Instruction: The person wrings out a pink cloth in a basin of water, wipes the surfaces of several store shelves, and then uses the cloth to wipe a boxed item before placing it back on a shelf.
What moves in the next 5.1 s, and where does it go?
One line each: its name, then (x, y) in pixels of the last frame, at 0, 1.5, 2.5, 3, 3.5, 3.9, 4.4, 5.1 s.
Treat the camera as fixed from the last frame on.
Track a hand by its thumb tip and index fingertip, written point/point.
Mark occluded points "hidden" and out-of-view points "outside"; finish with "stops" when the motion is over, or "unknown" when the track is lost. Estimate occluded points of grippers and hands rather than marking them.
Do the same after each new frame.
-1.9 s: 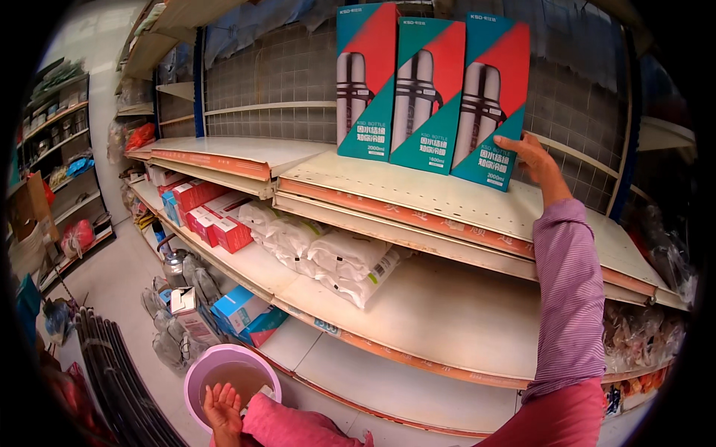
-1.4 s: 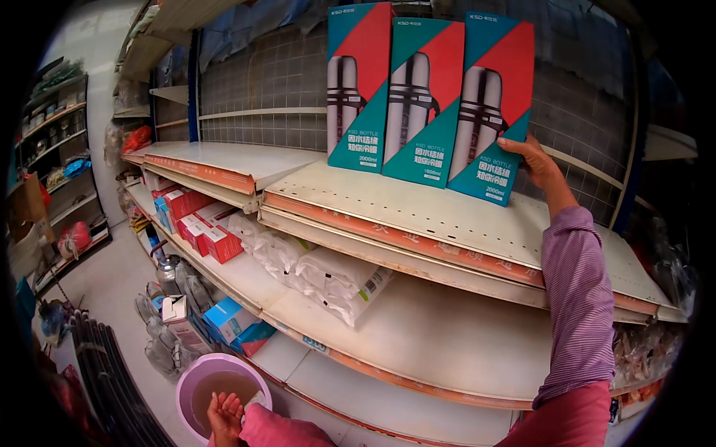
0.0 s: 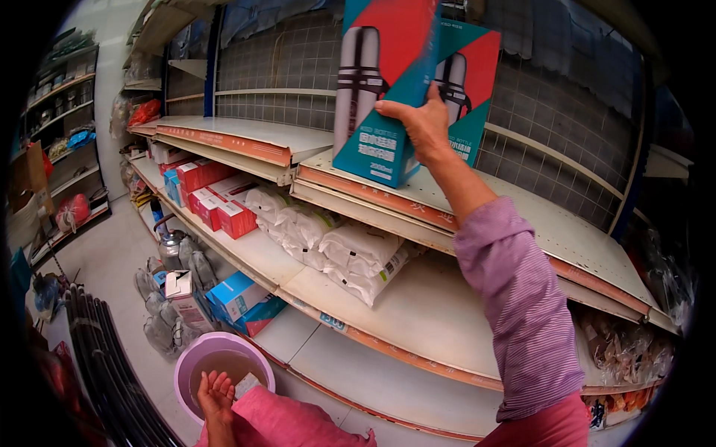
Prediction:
tall teal and red thermos box: (386, 84) (378, 90) (378, 90) (374, 82) (381, 80) (453, 92) (458, 89) (464, 93)
shorter green and red thermos box: (459, 95) (456, 102) (530, 122) stops
right hand: (381, 104)/(414, 88) (469, 124)/(485, 105) (476, 96)/(515, 70) (369, 98)/(429, 84) (385, 103)/(427, 76) (462, 117)/(494, 97) (445, 147)/(509, 101) (454, 143)/(504, 101)

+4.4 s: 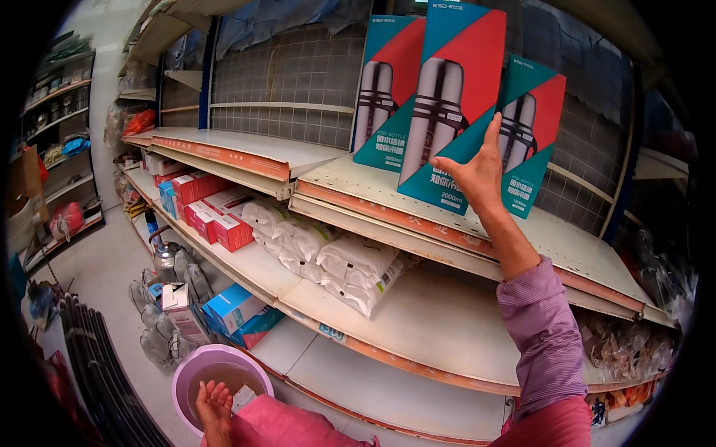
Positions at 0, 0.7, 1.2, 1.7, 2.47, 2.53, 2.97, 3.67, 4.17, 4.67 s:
tall teal and red thermos box: (453, 106) (456, 109) (449, 107) (438, 139) stops
shorter green and red thermos box: (525, 135) (525, 135) (525, 135) (525, 135) (506, 131) (505, 132) (503, 133) (487, 184) stops
left hand: (198, 382)/(212, 382) (197, 380)/(212, 380) (200, 381)/(215, 382) (200, 381)/(215, 383) (198, 384)/(212, 385) (198, 384)/(212, 385) (196, 385)/(210, 385) (197, 395)/(207, 387) outside/(234, 442) outside
right hand: (440, 162)/(501, 116) (447, 157)/(496, 115) (443, 154)/(487, 113) (518, 126)/(553, 106) (505, 160)/(515, 157) (506, 159)/(521, 155) (493, 157)/(538, 132) (347, 432)/(316, 408) outside outside

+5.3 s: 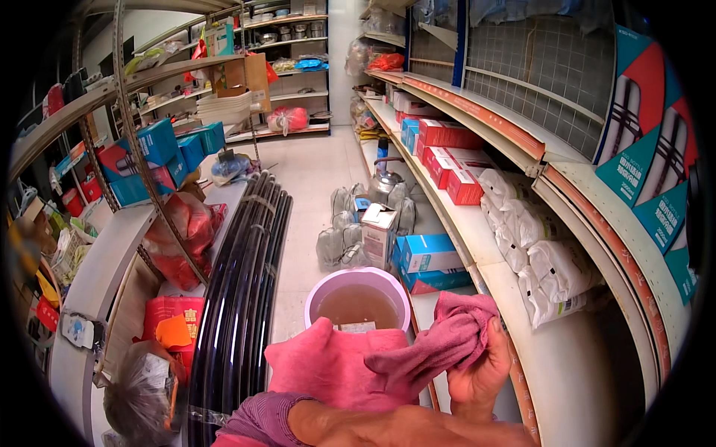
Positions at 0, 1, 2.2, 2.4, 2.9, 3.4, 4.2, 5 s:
small mauve-pink cleaning cloth: (447, 337) (470, 354) (337, 260) (333, 274) (339, 276) (374, 268) (368, 279) (384, 289)
right hand: (499, 319)/(483, 302) (547, 339)/(534, 316) (372, 242)/(371, 243) (344, 278)/(350, 266) (363, 272)/(362, 269) (423, 242)/(415, 242) (401, 251)/(391, 247) (416, 265)/(405, 258)

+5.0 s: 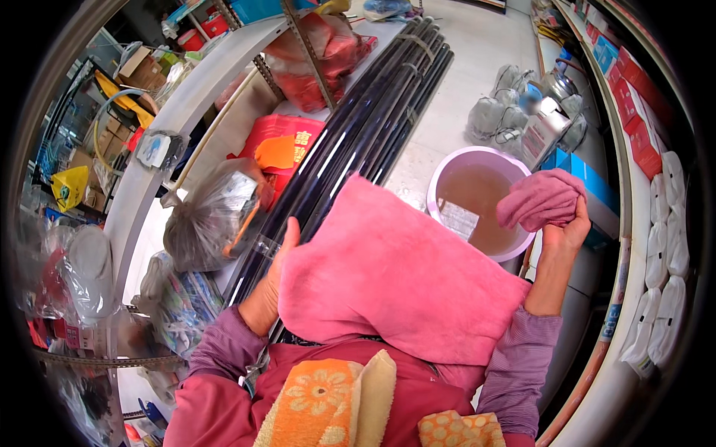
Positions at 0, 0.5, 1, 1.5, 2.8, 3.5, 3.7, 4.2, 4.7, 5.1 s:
small mauve-pink cleaning cloth: (544, 199) (538, 197) (537, 197) (534, 197) (523, 204) (529, 192) (528, 192) (528, 192) (525, 195) (522, 191)
left hand: (296, 221)/(348, 236) (317, 250)/(320, 224) (342, 398)/(385, 398) (194, 375)/(258, 298) outside outside outside outside unknown
right hand: (582, 195)/(574, 179) (578, 190)/(571, 176) (576, 190)/(566, 175) (572, 189)/(562, 174) (563, 184)/(556, 172) (560, 184)/(559, 177) (566, 186)/(561, 175) (573, 187)/(563, 173) (564, 184)/(552, 172) (561, 184)/(553, 172)

